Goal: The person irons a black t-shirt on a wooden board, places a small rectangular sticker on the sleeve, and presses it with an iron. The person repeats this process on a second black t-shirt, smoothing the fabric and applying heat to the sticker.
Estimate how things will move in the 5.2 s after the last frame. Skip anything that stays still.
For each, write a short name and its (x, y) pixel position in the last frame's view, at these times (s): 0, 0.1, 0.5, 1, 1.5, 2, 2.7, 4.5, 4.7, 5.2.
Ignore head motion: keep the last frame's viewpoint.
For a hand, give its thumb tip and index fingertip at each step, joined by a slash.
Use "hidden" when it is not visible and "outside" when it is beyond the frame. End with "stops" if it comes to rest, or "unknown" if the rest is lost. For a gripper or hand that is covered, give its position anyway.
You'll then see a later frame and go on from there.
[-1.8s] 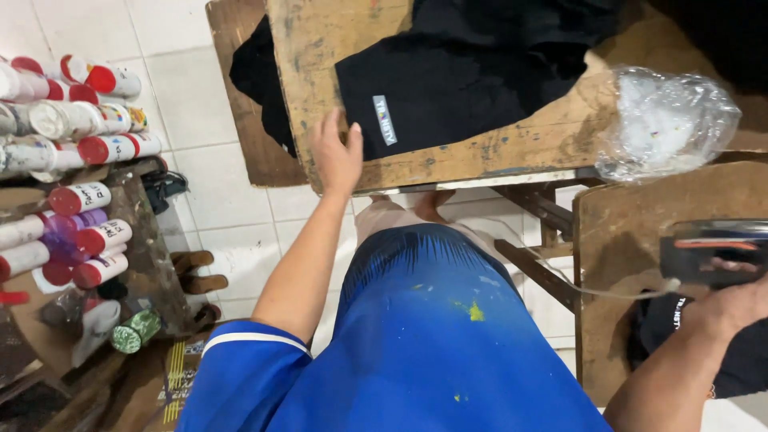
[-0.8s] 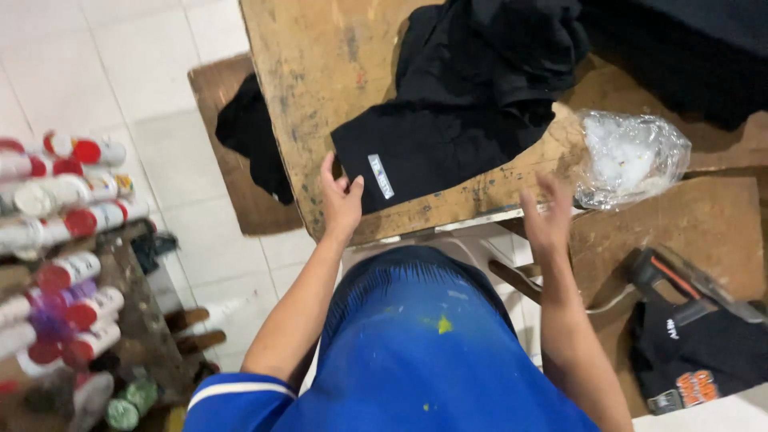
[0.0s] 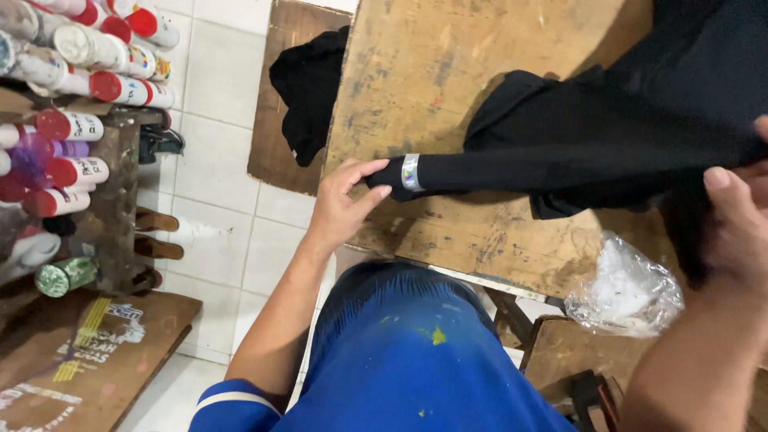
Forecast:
black t-shirt with sleeve sticker: (588, 150) (575, 140) (328, 9) outside (279, 51) (304, 75) stops
plain black t-shirt: (714, 66) (714, 66) (714, 66) (714, 66) (714, 66) (714, 66) (714, 66) outside outside (465, 235)
left hand: (384, 186)/(385, 163) (356, 171)/(360, 156) outside outside (161, 120)/(172, 121) (199, 148)/(197, 140) (426, 192)/(420, 150) (585, 127)/(598, 91) (611, 19)/outside (427, 174)/(435, 162)

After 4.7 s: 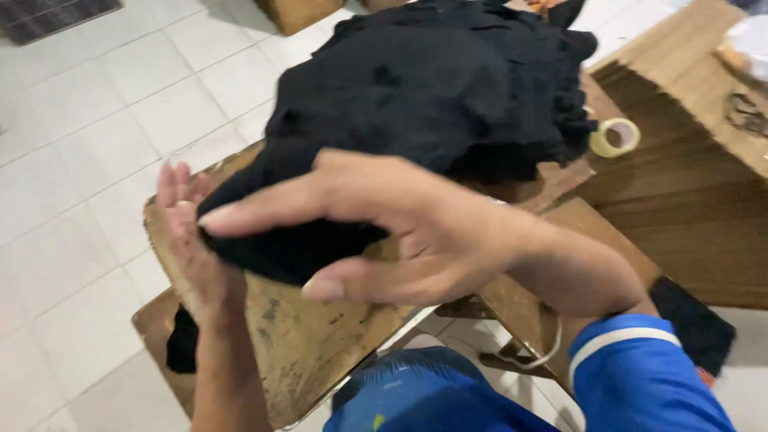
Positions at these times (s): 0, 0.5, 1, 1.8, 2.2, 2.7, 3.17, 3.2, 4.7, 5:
plain black t-shirt: (324, 180) (286, 319) (273, 291) (314, 280) (314, 276) (327, 213) (249, 173) (232, 178) hidden (306, 183)
left hand: (190, 206)/(180, 174) (260, 320)/(260, 308) (261, 327)/(270, 314) (229, 330)/(273, 299) (260, 283)/(298, 267) (173, 257)/(164, 240) outside outside unknown
right hand: (312, 277)/(238, 210) (289, 376)/(228, 309) (274, 367)/(201, 293) (313, 254)/(269, 188) (311, 247)/(263, 194) (334, 93)/(337, 91) (376, 128)/(376, 119) (385, 154)/(383, 141) unknown

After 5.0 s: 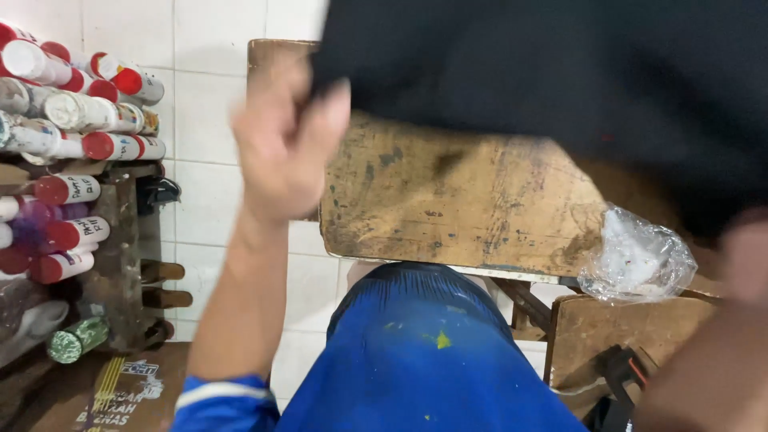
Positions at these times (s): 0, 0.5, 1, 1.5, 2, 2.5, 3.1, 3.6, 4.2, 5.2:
plain black t-shirt: (540, 72) (547, 121) (548, 122) (542, 137) (537, 127) (538, 120) (532, 118) (531, 119) (525, 124) (517, 158)
left hand: (343, 94)/(322, 134) (384, 232)/(384, 227) (398, 204)/(389, 203) (359, 214)/(355, 214) (360, 221)/(361, 217) (386, 180)/(389, 176) (383, 175)/(373, 176) (374, 165)/(372, 143) (369, 210)/(357, 181) (408, 262)/(427, 222)
right hand: (767, 232)/(762, 227) (542, 235)/(552, 232) (546, 224)/(554, 223) (548, 238)/(553, 236) (536, 242)/(563, 234) (435, 166)/(426, 152) (432, 170)/(427, 164) (418, 185)/(408, 164) (396, 179)/(390, 146) (483, 244)/(465, 235)

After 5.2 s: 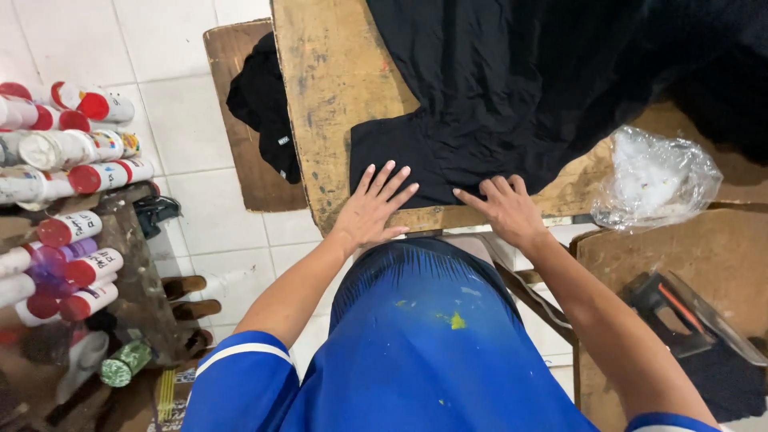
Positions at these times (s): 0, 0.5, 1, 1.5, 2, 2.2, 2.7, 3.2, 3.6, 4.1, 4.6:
clothes iron: (682, 314) (682, 314) (682, 314) (706, 310) (415, 216) (387, 194) (379, 183) (391, 208) (424, 248) (720, 326) (693, 339)
left hand: (408, 233)/(419, 187) (426, 227)/(440, 184) (413, 254)/(438, 224) (380, 255)/(377, 219) (368, 212)/(352, 176) (364, 214)/(347, 175) (362, 212)/(346, 173) (361, 212)/(346, 174) (362, 215)/(348, 177) (364, 209)/(356, 197) (366, 202)/(358, 201)
right hand: (482, 198)/(461, 193) (499, 228)/(487, 204) (633, 327)/(655, 345) (715, 312)/(704, 310) (416, 212)/(437, 216) (388, 194)/(407, 203) (381, 188)/(403, 201) (392, 213)/(419, 222) (429, 245)/(452, 249) (744, 328)/(707, 327) (680, 349)/(668, 341)

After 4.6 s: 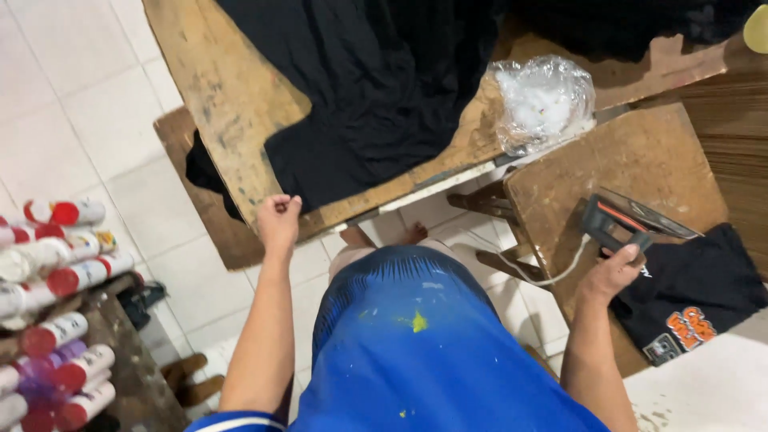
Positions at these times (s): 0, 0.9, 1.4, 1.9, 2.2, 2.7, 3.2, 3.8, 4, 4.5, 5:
clothes iron: (630, 224) (511, 187) stops
plain black t-shirt: (372, 84) (372, 26) outside (421, 22) (374, 40) (368, 60) (361, 64) (362, 71) stops
left hand: (296, 198)/(290, 201) (276, 159)/(280, 164) (217, 39)/(243, 29) (193, 137)/(202, 108) (260, 160)/(267, 152) (282, 174)/(270, 170) (290, 189)/(263, 177) (294, 196)/(271, 183) (308, 191)/(299, 187) (291, 195)/(289, 182) (319, 175)/(318, 184)
right hand: (637, 247)/(628, 246) (468, 59)/(469, 53) unknown

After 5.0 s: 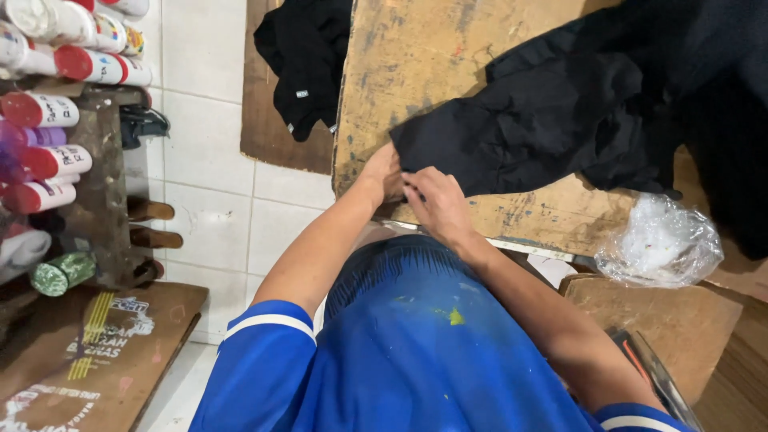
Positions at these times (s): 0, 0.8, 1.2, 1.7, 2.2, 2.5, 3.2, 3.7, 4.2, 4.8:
left hand: (430, 174)/(420, 178) (413, 192)/(412, 179) (416, 190)/(415, 168) (396, 193)/(399, 165) (403, 189)/(387, 138) (424, 198)/(424, 156) (290, 238)/(267, 230) (393, 232)/(378, 223) (398, 254)/(383, 243) (424, 264)/(418, 255)
right hand: (407, 188)/(404, 177) (464, 178)/(460, 148) (454, 176)/(452, 145) (450, 178)/(450, 147) (422, 195)/(424, 154) (419, 196)/(422, 154) (569, 258)/(574, 249) (623, 235)/(625, 237) (638, 249)/(635, 252) (651, 283)/(649, 297)

